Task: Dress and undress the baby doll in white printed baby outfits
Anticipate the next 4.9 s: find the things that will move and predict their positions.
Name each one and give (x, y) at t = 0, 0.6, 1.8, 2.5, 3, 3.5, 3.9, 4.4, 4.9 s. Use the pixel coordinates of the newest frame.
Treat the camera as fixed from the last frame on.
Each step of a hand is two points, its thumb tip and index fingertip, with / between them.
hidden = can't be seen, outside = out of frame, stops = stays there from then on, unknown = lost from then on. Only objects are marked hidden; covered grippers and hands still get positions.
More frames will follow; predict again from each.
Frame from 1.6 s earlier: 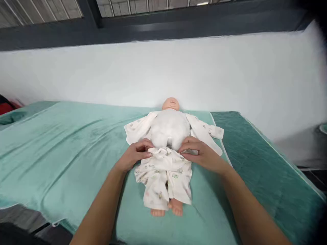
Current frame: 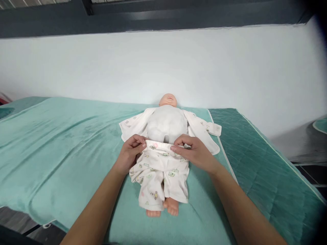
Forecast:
white printed baby pants: (161, 168) (162, 164) (164, 163) (164, 163) (162, 162) (162, 164) (161, 161) (160, 161) (163, 159)
left hand: (147, 145)/(143, 145) (145, 139)/(139, 141) (147, 143)/(146, 138) (149, 148)/(148, 143) (142, 139)/(138, 138) (150, 137)/(155, 131) (148, 141)/(150, 137) (149, 135)/(147, 136) (149, 120)/(148, 123)
right hand: (173, 147)/(176, 151) (183, 145)/(187, 149) (183, 141)/(184, 143) (180, 149)/(175, 144) (188, 139)/(186, 140) (185, 135)/(184, 132) (184, 129)/(182, 129) (182, 123)/(183, 128) (182, 121)/(182, 126)

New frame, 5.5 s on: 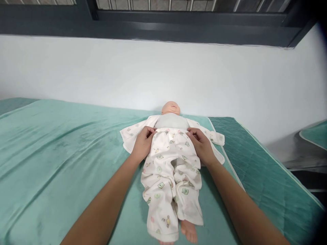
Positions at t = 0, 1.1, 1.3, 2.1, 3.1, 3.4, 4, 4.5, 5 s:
left hand: (157, 132)/(156, 133) (156, 131)/(155, 133) (157, 128)/(156, 130) (157, 129)/(157, 130) (155, 143)/(157, 137) (154, 142)/(154, 137) (156, 138)/(157, 135) (155, 137)/(154, 135) (157, 135)/(153, 135)
right hand: (188, 133)/(190, 136) (188, 134)/(191, 137) (187, 131)/(189, 134) (186, 128)/(187, 128) (192, 140)/(191, 144) (190, 142)/(191, 144) (190, 142)/(193, 144) stops

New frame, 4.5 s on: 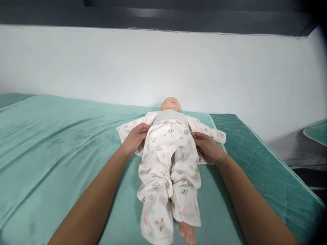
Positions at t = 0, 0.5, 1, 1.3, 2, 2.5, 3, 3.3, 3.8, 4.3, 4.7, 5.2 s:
left hand: (152, 134)/(151, 132) (154, 133)/(151, 132) (152, 133)/(152, 132) (152, 134)/(151, 134) (156, 138)/(157, 134) (158, 134)/(159, 130) (157, 138)/(161, 131) (159, 139)/(161, 135) (153, 134)/(155, 130) (153, 125)/(158, 123) (160, 123)/(162, 121) (161, 123)/(156, 125)
right hand: (188, 141)/(190, 139) (187, 141)/(190, 141) (187, 141)/(190, 141) (187, 142)/(190, 141) (186, 144)/(186, 140) (186, 138)/(183, 134) (186, 137)/(182, 132) (185, 137)/(184, 133) (190, 131)/(191, 130) (189, 129)/(187, 126) (185, 128)/(183, 127) (183, 128)/(185, 130)

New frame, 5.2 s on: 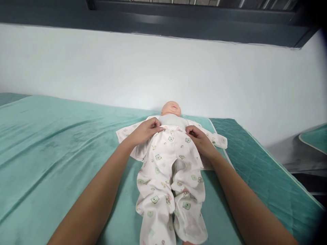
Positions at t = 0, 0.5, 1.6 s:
white printed baby pants: (170, 177) (170, 170) (170, 163)
left hand: (164, 127)/(158, 129) (165, 119)/(162, 122) (162, 119)/(167, 117)
right hand: (186, 132)/(188, 135) (185, 125)/(185, 127) (183, 119)/(178, 119)

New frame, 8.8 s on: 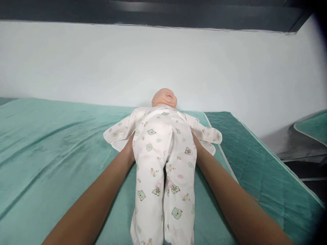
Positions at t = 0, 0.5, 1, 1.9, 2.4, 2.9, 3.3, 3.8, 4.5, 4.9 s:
white printed baby pants: (165, 162) (164, 163) (165, 163) (164, 165) (165, 161) (165, 163) (165, 164) (165, 173) (165, 197) (166, 170)
right hand: (181, 127)/(181, 132) (181, 131)/(178, 130) (184, 124)/(172, 128) (191, 119)/(188, 123) (174, 116)/(175, 119) (173, 113)/(176, 117) (190, 134)/(188, 127) outside/(165, 237) outside (198, 241)/(191, 239)

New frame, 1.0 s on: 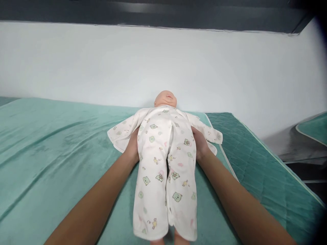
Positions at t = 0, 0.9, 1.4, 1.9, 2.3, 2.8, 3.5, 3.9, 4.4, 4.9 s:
white printed baby pants: (166, 162) (164, 164) (165, 160) (165, 162) (166, 163) (165, 172) (165, 194) (166, 169) (169, 186) (166, 180)
left hand: (149, 125)/(153, 125) (141, 119)/(143, 117) (154, 117)/(153, 119) (152, 114)/(151, 114) (146, 133)/(147, 124) (136, 227)/(141, 212) outside (178, 231)/(180, 223) outside outside
right hand: (184, 124)/(172, 128) (191, 119)/(189, 122) (175, 115)/(176, 119) (174, 113)/(176, 116) (191, 134)/(188, 126) outside/(165, 235) outside (198, 239)/(191, 237) outside (204, 232)/(202, 235)

